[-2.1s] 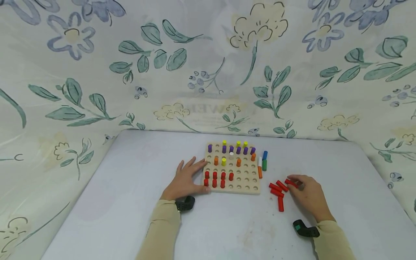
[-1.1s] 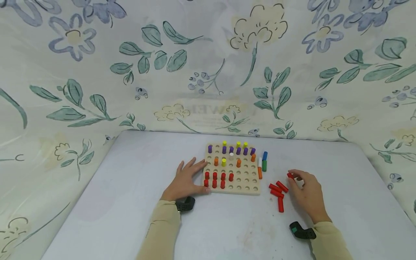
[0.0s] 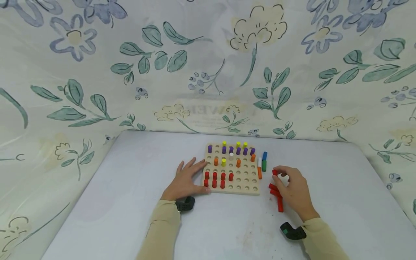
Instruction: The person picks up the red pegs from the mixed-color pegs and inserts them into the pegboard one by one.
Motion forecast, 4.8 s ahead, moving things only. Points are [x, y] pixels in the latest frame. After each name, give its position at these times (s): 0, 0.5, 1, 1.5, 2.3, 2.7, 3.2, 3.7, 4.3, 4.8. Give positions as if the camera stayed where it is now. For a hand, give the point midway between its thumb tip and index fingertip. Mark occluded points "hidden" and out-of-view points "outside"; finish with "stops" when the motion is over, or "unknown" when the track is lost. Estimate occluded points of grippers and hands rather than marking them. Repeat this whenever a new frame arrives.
red wooden peg: [276, 173] [266, 173] [254, 175] [244, 177] [235, 180] [233, 182] stops
right hand: [262, 172] [251, 174] [241, 176] [231, 177] [222, 181] [220, 182] [219, 184] [219, 184] [221, 183] [227, 180]

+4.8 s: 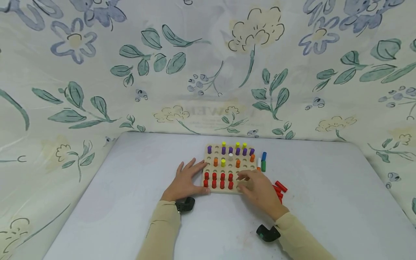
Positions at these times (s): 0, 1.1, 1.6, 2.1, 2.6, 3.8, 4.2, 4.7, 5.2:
right hand: [227, 180] [249, 174] [257, 172] [263, 172] [265, 173] [266, 179] stops

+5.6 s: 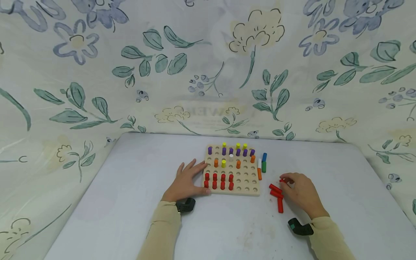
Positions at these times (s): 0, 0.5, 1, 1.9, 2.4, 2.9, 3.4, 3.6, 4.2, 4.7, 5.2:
red wooden peg: [285, 180] [284, 177] [280, 176] [276, 174] [271, 172] [264, 171] [257, 172] [254, 173] [247, 175] [242, 176] [241, 177]
right hand: [269, 181] [269, 178] [266, 176] [262, 174] [257, 173] [250, 172] [244, 173] [241, 173] [234, 176] [231, 176] [229, 177]

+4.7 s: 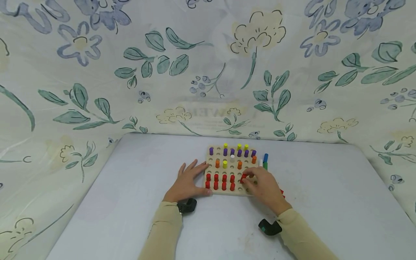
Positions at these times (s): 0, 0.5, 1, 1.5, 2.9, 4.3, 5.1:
right hand: [232, 177] [230, 177] [229, 178] [228, 178] [236, 175] [263, 171] [265, 175]

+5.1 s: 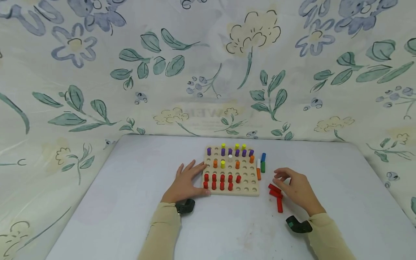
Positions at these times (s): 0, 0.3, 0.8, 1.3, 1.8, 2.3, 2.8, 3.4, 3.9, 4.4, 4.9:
red wooden peg: [275, 188] [275, 188] [274, 188] [273, 187] [275, 186] [276, 184] [277, 180] [277, 177] [276, 176] [274, 176] [271, 174]
right hand: [263, 175] [263, 176] [261, 178] [262, 181] [262, 184] [262, 185] [263, 180] [264, 177] [263, 175] [261, 176] [258, 174]

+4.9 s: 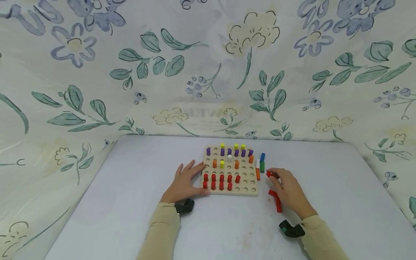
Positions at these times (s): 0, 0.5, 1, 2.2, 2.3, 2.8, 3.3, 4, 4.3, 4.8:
red wooden peg: [270, 174] [265, 174] [258, 174] [244, 180] [242, 181] [240, 183] [239, 185] stops
right hand: [257, 174] [252, 174] [244, 174] [231, 180] [231, 181] [228, 183] [227, 185] [228, 187] [231, 186] [239, 179]

